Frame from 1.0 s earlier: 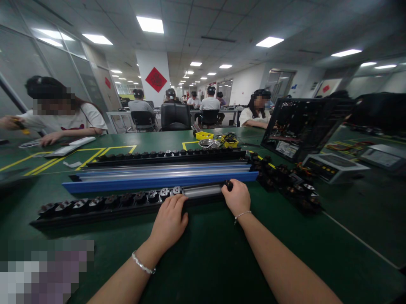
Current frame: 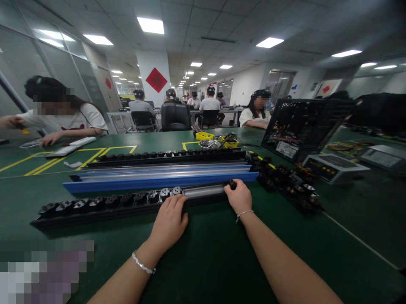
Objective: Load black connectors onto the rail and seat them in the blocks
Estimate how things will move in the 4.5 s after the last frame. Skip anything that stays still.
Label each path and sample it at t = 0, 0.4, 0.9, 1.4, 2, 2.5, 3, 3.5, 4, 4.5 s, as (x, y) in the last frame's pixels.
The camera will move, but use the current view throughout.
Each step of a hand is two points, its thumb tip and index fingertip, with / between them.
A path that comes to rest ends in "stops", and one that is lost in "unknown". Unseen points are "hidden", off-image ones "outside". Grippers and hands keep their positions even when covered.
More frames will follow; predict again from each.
black socket connector: (232, 184) (233, 184) (234, 184) (234, 184) (236, 184) (236, 183) (248, 180) (281, 182) hidden hidden
left hand: (184, 212)/(188, 198) (184, 212)/(189, 198) (184, 212)/(189, 198) (184, 212)/(189, 198) (184, 212)/(189, 198) (184, 212)/(189, 198) (184, 212)/(189, 199) (184, 212)/(189, 199) (185, 214)/(190, 199) (179, 207)/(181, 208)
right hand: (229, 186)/(231, 183) (230, 186)/(231, 183) (230, 185)/(232, 183) (231, 185)/(232, 183) (232, 185)/(233, 183) (233, 185)/(234, 183) (243, 181)/(245, 180) (278, 183)/(284, 183) (269, 179)/(275, 170) (192, 190)/(191, 181)

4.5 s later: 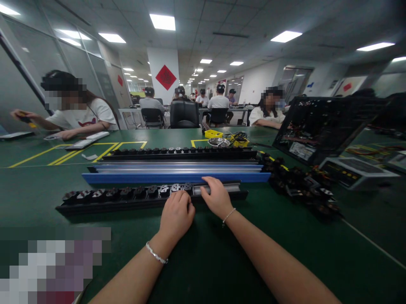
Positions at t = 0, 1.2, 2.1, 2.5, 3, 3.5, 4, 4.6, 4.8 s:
black socket connector: (188, 187) (191, 188) (197, 188) (197, 188) (198, 187) (201, 187) (202, 188) stops
right hand: (203, 187)/(201, 178) (188, 190)/(191, 182) (194, 189)/(196, 183) (195, 190)/(197, 184) (197, 189)/(199, 183) (199, 188)/(201, 183) (199, 190)/(202, 184) (201, 189)/(204, 182) (202, 189)/(205, 184)

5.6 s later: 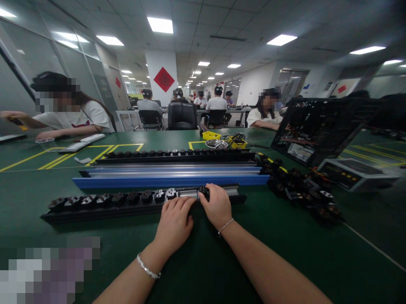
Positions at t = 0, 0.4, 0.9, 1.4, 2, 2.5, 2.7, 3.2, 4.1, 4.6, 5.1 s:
black socket connector: (204, 192) (205, 192) (207, 192) (208, 191) (210, 191) (212, 191) (212, 191) (214, 191) (216, 190) (218, 190) (220, 190)
right hand: (201, 192)/(205, 187) (203, 192)/(206, 187) (204, 192)/(207, 188) (206, 192)/(208, 189) (208, 192)/(210, 189) (210, 191)/(212, 189) (211, 192)/(213, 189) (212, 191)/(214, 188) (214, 192)/(219, 189) (217, 191)/(221, 192) (216, 191)/(222, 192)

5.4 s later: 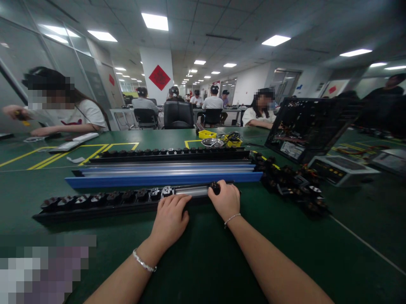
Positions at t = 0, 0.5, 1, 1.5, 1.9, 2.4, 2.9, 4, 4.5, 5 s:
black socket connector: (215, 187) (216, 187) (218, 187) (222, 186) (223, 186) (226, 186) (228, 185) (233, 184) (235, 184) (237, 184)
right hand: (212, 188)/(216, 189) (212, 188)/(217, 189) (214, 187)/(218, 189) (219, 187)/(222, 189) (220, 187)/(224, 188) (223, 186)/(226, 187) (224, 186)/(228, 186) (229, 185)/(235, 184) (231, 184)/(236, 184) (233, 184)/(238, 184)

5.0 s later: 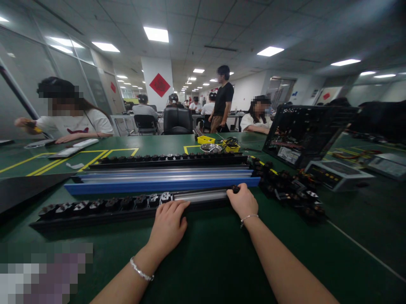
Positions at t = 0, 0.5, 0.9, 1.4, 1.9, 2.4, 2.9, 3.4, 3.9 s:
black socket connector: (235, 189) (237, 189) (239, 188) (262, 183) (280, 185) hidden hidden hidden hidden
black socket connector: (166, 198) (166, 198) (166, 198) (166, 198) (166, 198) (166, 198) (166, 198) (171, 195) (174, 196)
left hand: (182, 217)/(190, 203) (182, 217)/(190, 203) (182, 216)/(190, 203) (182, 217)/(190, 203) (182, 217)/(190, 203) (180, 213)/(185, 201) (177, 208)/(171, 192) (180, 213)/(178, 194) (179, 216)/(180, 198)
right hand: (231, 189)/(237, 189) (233, 189)/(238, 189) (235, 189)/(241, 188) (259, 184)/(265, 182) (277, 187)/(283, 184) (255, 182)/(260, 172) (219, 193)/(217, 186) unknown

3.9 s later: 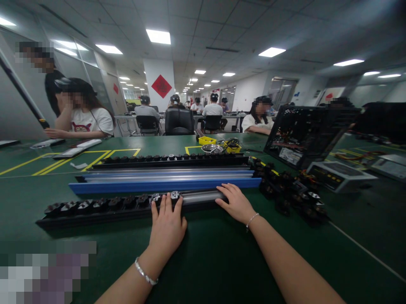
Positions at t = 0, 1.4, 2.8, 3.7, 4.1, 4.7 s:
black socket connector: (175, 196) (181, 196) (190, 196) (191, 196) stops
left hand: (181, 216)/(181, 198) (183, 215)/(182, 202) (185, 217)/(188, 202) stops
right hand: (216, 199)/(217, 188) (217, 200)/(217, 188) (204, 212)/(195, 200) stops

